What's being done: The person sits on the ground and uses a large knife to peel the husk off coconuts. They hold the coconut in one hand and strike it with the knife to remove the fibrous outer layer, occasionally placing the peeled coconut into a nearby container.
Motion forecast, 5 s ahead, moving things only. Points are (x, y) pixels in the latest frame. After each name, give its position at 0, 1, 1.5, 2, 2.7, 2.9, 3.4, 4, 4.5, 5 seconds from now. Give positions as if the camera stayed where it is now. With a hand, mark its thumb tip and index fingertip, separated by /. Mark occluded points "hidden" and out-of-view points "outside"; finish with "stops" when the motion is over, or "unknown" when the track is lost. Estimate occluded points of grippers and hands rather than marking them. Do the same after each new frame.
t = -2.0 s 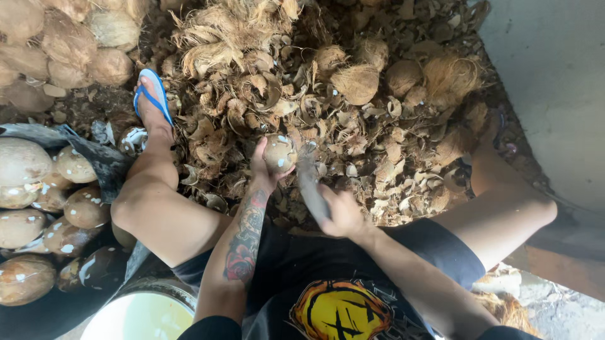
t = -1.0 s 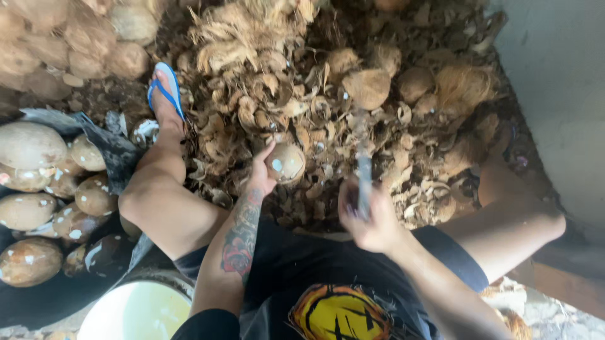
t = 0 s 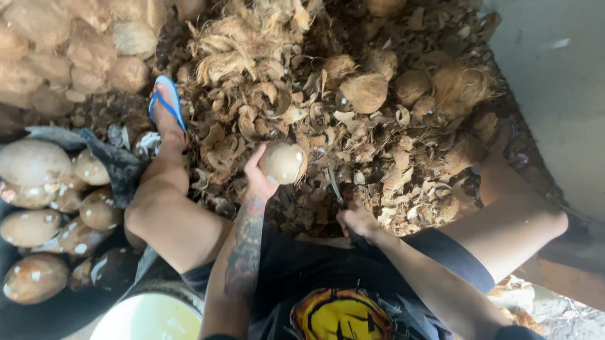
smooth brown coconut with white spots: (283, 162) (291, 175) (287, 175) (287, 160) (281, 157) (277, 155) (278, 159) (283, 155) (290, 163) (301, 168)
large curved knife: (338, 196) (369, 246) (402, 187) (332, 195) (319, 190) (329, 190) (334, 178) (332, 181) (339, 180) (328, 183)
left hand: (264, 144)/(271, 141) (284, 154)/(285, 160) (279, 155)/(283, 160) (272, 147)/(280, 141) (262, 143)/(277, 141) (256, 142)/(274, 139) (257, 142)/(282, 134) (263, 139)/(281, 140) (258, 141)/(284, 133) (298, 153)/(298, 151)
right hand: (339, 225)/(344, 233) (339, 222)/(341, 228) (344, 222)/(351, 226) (326, 239)/(329, 244) (326, 225)/(329, 223) (331, 214)/(337, 215) (336, 208)/(339, 211) (337, 215)/(340, 211) (337, 207)/(346, 212) (342, 214)/(345, 209)

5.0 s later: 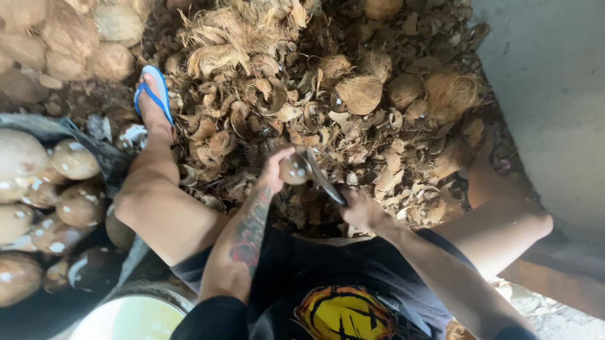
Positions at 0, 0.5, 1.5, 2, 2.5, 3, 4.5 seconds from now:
smooth brown coconut with white spots: (295, 167) (289, 156) (280, 157) (283, 153) (249, 124) outside outside
large curved knife: (324, 183) (334, 186) (316, 183) (320, 177) (319, 157) (121, 236) (172, 324)
left hand: (293, 151)/(292, 150) (278, 143)/(283, 141) (267, 139)/(274, 140) (268, 135)/(278, 139) (222, 110)/(245, 108) outside outside
right hand: (338, 214)/(340, 210) (338, 221)/(343, 219) (317, 210)/(322, 201) (330, 207)/(330, 194) (323, 188)/(329, 184) (194, 273)/(192, 272) (215, 313)/(212, 314)

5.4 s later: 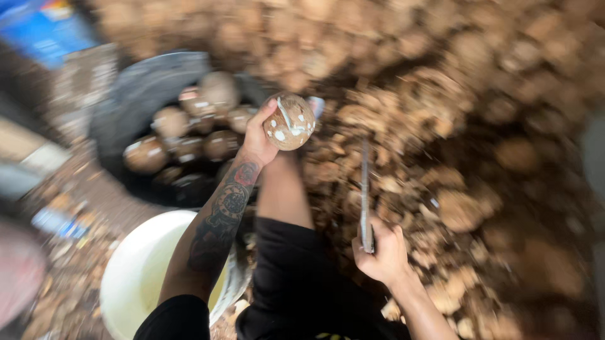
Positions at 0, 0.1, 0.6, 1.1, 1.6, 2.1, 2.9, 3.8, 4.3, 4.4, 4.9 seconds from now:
smooth brown coconut with white spots: (289, 122) (339, 142) (368, 206) (371, 217) (360, 211) (359, 210) (370, 218) (357, 218) (356, 216) (361, 212) (363, 212)
large curved knife: (366, 208) (403, 224) (400, 244) (404, 252) (377, 254) (391, 242) (400, 272) (423, 251) (375, 258) (387, 252) (403, 250)
left hand: (274, 102)/(282, 98) (334, 122)/(335, 118) (376, 189)/(374, 188) (370, 192)/(389, 194) (361, 188)/(368, 197) (361, 187)/(365, 197) (374, 194)/(380, 208) (360, 188)/(375, 203) (356, 197)/(360, 203) (363, 192)/(370, 202) (366, 190)/(373, 200)
right hand: (363, 243)/(365, 240) (382, 257)/(391, 254) (378, 278)/(381, 270) (380, 283)/(382, 288) (372, 291)/(378, 275) (370, 279)/(369, 280) (374, 281)/(386, 282) (396, 278)/(401, 267) (372, 297)/(377, 281) (372, 291)/(371, 287) (377, 279)/(375, 286)

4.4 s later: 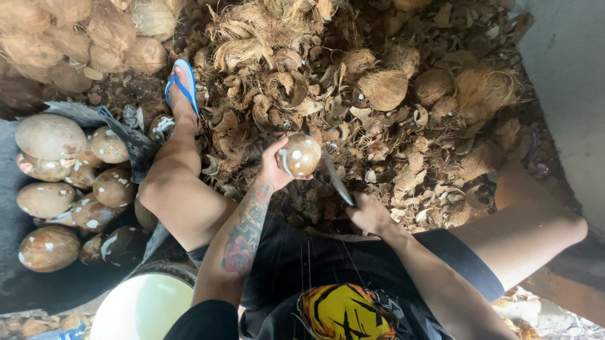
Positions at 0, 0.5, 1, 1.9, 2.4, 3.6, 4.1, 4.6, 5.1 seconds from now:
smooth brown coconut with white spots: (300, 155) (301, 155) (301, 153) (298, 148) (298, 150) (177, 112) (75, 192) (68, 195) (68, 195)
large curved knife: (338, 183) (348, 176) (343, 178) (339, 172) (348, 173) hidden (353, 149) stops
left hand: (288, 136)/(303, 140) (289, 134)/(303, 137) (287, 130)/(302, 137) (286, 129)/(298, 137) (281, 128)/(296, 136) (124, 92)/(142, 95) (23, 219)/(68, 196) (17, 231)/(59, 205) (74, 92)/(101, 90)
right hand: (350, 217)/(349, 211) (347, 207)/(350, 211) (342, 213)/(347, 212) (338, 208)/(340, 205) (342, 203)/(348, 204) (203, 94)/(202, 80) (109, 184)/(87, 167) (116, 165)/(107, 160) (326, 52)/(321, 53)

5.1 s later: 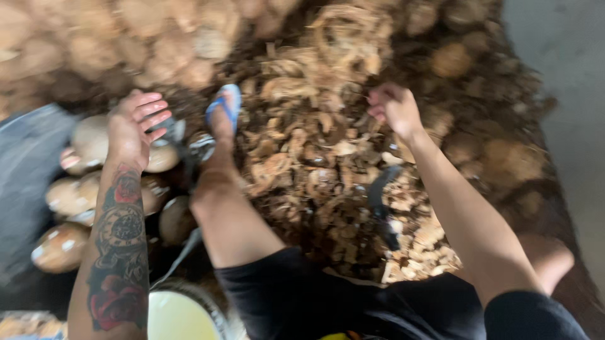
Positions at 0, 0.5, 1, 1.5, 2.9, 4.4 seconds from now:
hairy brown coconut: (403, 109) (403, 109) (408, 106) (393, 94) (351, 227) (382, 186)
left hand: (137, 94)/(159, 96) (354, 126)/(350, 123) (403, 126)/(380, 111) (359, 79)/(358, 87) (334, 193)/(352, 195) (370, 134)/(377, 137)
right hand: (375, 97)/(370, 96) (415, 208)/(409, 210) (418, 203)/(412, 205) (424, 193)/(415, 194) (398, 185)/(379, 214) outside/(545, 75)

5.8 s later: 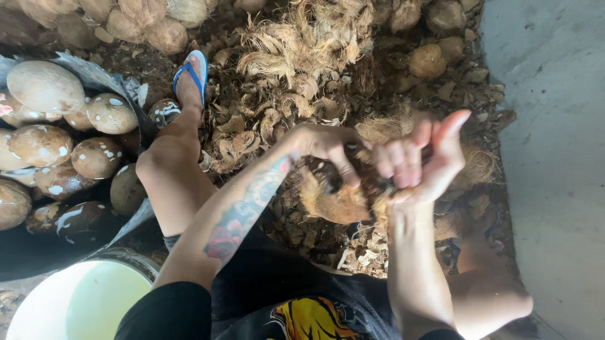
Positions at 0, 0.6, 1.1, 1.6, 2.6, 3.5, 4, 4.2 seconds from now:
hairy brown coconut: (336, 192) (353, 189) (343, 220) (331, 211) (340, 194) (303, 241) (295, 195) (288, 183)
tuft of coconut husk fiber: (380, 194) (558, 148) (374, 181) (409, 176) (507, 162) (475, 103) (332, 77) (276, 32)
left hand: (355, 185)/(373, 166) (341, 150)/(358, 168) (352, 184)/(361, 185) (344, 183)/(356, 182) (327, 160)/(340, 166) (316, 215)/(320, 227) (296, 163)/(306, 173) (283, 149)/(296, 157)
right hand: (469, 119)/(424, 139) outside/(604, 119) (343, 190)/(357, 185) (346, 162)/(346, 171) (531, 114)/(526, 123) (592, 113)/(558, 111) (349, 80)/(355, 88) (298, 47)/(313, 54)

